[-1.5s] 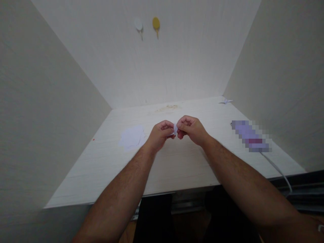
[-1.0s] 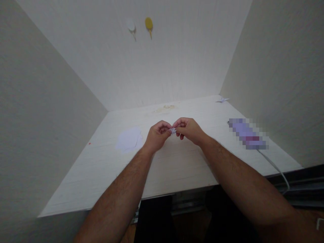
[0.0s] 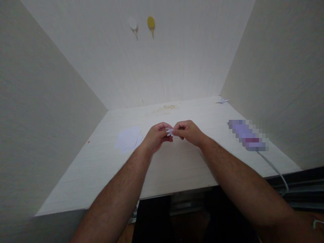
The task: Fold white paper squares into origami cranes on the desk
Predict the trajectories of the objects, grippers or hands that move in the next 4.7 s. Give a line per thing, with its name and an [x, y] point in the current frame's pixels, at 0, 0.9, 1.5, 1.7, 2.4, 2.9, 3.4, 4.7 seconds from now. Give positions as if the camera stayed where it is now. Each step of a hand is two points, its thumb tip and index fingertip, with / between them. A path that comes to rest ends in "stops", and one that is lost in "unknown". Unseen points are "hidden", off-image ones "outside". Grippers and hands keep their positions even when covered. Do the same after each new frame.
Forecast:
right hand: [171, 132]/[175, 135] [171, 135]/[173, 136] [172, 130]/[175, 128] stops

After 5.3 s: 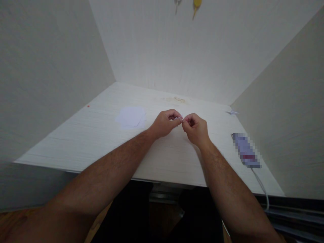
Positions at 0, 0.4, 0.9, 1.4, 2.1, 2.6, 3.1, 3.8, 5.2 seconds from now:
white origami paper crane: [181, 119] [180, 119] [181, 120] [179, 126] [176, 125] [179, 122] [180, 120] stops
left hand: [183, 120]/[181, 120] [183, 120]/[180, 119] [186, 122]/[181, 120] [183, 121]/[179, 122] [181, 120]/[177, 120] [180, 114]/[177, 118] [178, 114]/[176, 117] [181, 119]/[180, 119] [175, 112]/[176, 109]

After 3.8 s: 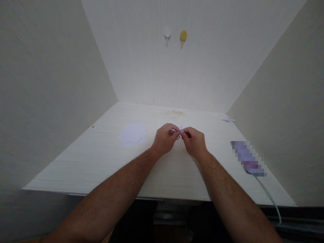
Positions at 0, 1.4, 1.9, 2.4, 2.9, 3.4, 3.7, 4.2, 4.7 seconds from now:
white origami paper crane: [180, 132] [179, 132] [178, 136] [178, 135] [180, 139] [180, 140] [180, 138] [179, 137] [177, 135]
left hand: [180, 133]/[179, 132] [173, 127]/[175, 124] [181, 135]/[177, 134] [182, 137]/[179, 133] [182, 139]/[179, 137] [183, 139]/[180, 137] [183, 137]/[180, 133] [181, 136]/[178, 133] [179, 133]/[175, 131]
right hand: [181, 133]/[180, 135] [184, 132]/[182, 133] [183, 134]/[181, 135] [182, 135]/[182, 134] [182, 139]/[182, 138] [182, 140]/[183, 139] [182, 137]/[182, 136] [211, 127]/[219, 124] [208, 123]/[208, 122]

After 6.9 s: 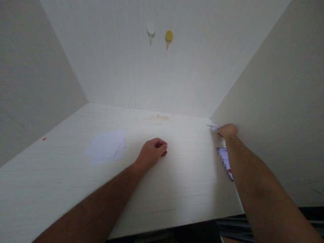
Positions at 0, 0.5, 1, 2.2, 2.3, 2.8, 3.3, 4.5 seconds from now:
stack of white paper squares: [107, 146] [107, 146] [107, 146] [107, 146] [107, 146] [113, 146] [113, 140] [117, 138]
left hand: [167, 146]/[166, 147] [167, 146]/[166, 147] [167, 146]/[166, 147] [117, 149]/[104, 136] [116, 151]/[104, 135] [116, 155]/[108, 135] [111, 151]/[105, 126] [121, 143]/[101, 121]

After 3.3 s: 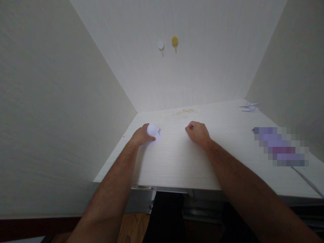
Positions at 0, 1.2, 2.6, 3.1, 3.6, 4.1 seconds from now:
left hand: [154, 140]/[148, 124] [159, 134]/[145, 122] [154, 133]/[153, 126] [151, 132]/[150, 128] stops
right hand: [188, 128]/[188, 130] [188, 128]/[188, 131] [187, 129]/[188, 132] [187, 129]/[187, 132] [186, 130]/[187, 133] [162, 130]/[163, 126]

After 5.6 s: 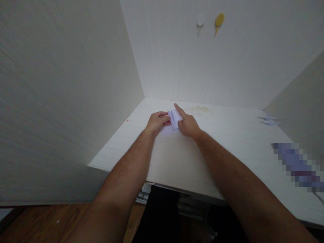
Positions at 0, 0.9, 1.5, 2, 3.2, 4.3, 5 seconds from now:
stack of white paper squares: [172, 120] [169, 120] [162, 120] [162, 121] [170, 119] stops
single white paper square: hidden [175, 112] [169, 113] [165, 112] [204, 131] [205, 124] [210, 122]
left hand: [171, 118]/[170, 115] [165, 119]/[165, 119] [154, 115]/[154, 119] [155, 117]/[154, 118] [204, 126]/[201, 126] [200, 125]/[200, 123] [208, 122]/[202, 123]
right hand: [180, 121]/[176, 106] [178, 119]/[179, 120] [176, 116]/[175, 117] [172, 115]/[172, 117] [217, 128]/[214, 125] [214, 131]/[215, 127] [220, 121]/[222, 125]

